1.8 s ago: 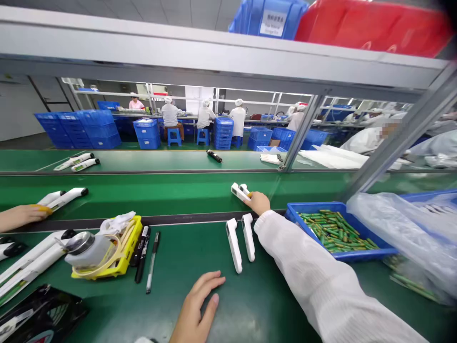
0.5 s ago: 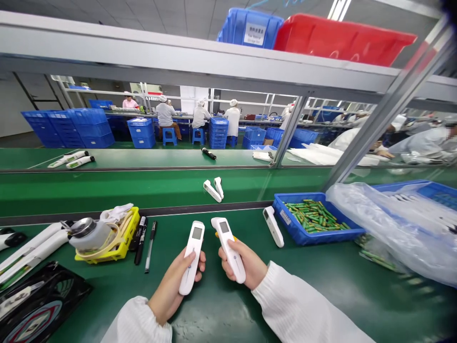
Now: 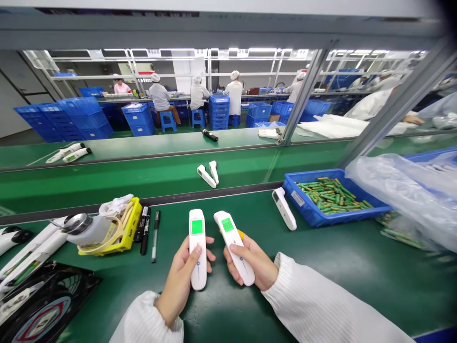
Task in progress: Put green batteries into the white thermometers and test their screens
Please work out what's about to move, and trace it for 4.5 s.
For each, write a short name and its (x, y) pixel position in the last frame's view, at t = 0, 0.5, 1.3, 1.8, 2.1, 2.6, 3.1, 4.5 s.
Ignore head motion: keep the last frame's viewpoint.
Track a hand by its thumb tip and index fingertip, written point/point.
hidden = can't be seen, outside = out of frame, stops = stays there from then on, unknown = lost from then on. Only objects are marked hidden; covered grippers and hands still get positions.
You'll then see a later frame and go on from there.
white thermometer: (198, 249) (199, 252) (205, 254) (205, 253) (207, 254) (208, 254) (198, 251) (203, 251)
white thermometer: (235, 248) (234, 246) (228, 249) (228, 250) (229, 249) (230, 248) (217, 254) (222, 255)
left hand: (204, 243)/(209, 240) (206, 245)/(193, 221) (208, 255)/(192, 227) (208, 255)/(192, 227) (207, 256)/(193, 227) (206, 254)/(194, 228) (213, 256)/(184, 223) (218, 260)/(194, 227)
right hand: (228, 243)/(231, 245) (226, 251)/(227, 255) (228, 253)/(217, 250) (226, 257)/(215, 249) (226, 255)/(217, 247) (226, 252)/(217, 245) (216, 268)/(214, 273) (203, 289)/(196, 280)

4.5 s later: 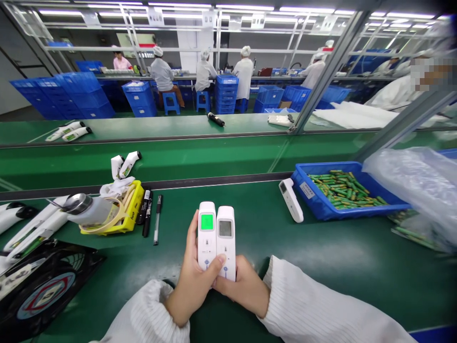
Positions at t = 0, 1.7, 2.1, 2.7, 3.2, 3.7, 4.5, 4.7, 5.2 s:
white thermometer: (207, 240) (202, 238) (201, 235) (229, 162) (241, 155) (216, 163) stops
white thermometer: (226, 244) (222, 241) (221, 240) (239, 166) (251, 148) (227, 159) stops
white thermometer: (291, 200) (291, 200) (291, 200) (291, 200) (288, 193) (286, 189) (229, 247) (229, 255) (229, 255)
left hand: (222, 248)/(197, 213) (199, 237)/(190, 212) (197, 233)/(188, 210) (204, 240)/(204, 211) (219, 247)/(228, 227) (230, 256)/(243, 250) (217, 246)/(207, 213) (219, 248)/(211, 216) (218, 249)/(212, 217)
right hand: (205, 275)/(198, 265) (218, 257)/(208, 249) (222, 252)/(209, 241) (233, 176)/(233, 180) (249, 162)/(253, 159) (280, 190)/(283, 187) (224, 254)/(220, 236) (225, 262)/(218, 247) (226, 259)/(214, 239)

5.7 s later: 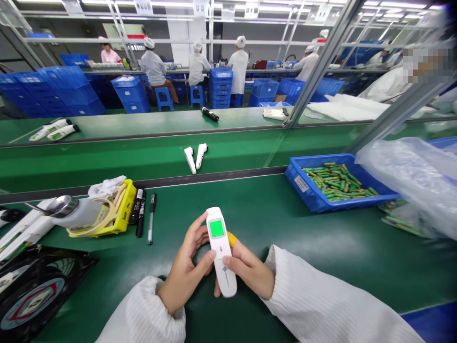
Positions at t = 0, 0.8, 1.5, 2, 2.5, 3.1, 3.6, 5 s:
white thermometer: (221, 252) (212, 239) (210, 249) (210, 252) stops
left hand: (213, 245)/(206, 213) (206, 237)/(191, 206) (210, 242)/(194, 205) (213, 244)/(199, 208) (213, 244)/(200, 209) stops
right hand: (220, 254)/(211, 242) (216, 255)/(214, 260) (213, 271)/(222, 276) (209, 281)/(225, 285) (209, 281)/(225, 284) (208, 281)/(225, 284) (208, 280)/(226, 283) (209, 285)/(226, 288)

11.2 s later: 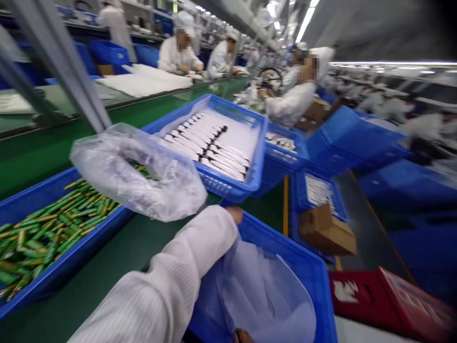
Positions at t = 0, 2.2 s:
blue crate with white liner: (263, 284) (257, 259)
left hand: (231, 211)/(226, 208) (209, 258)/(206, 239)
right hand: (223, 317)/(219, 311) (323, 327)/(323, 327)

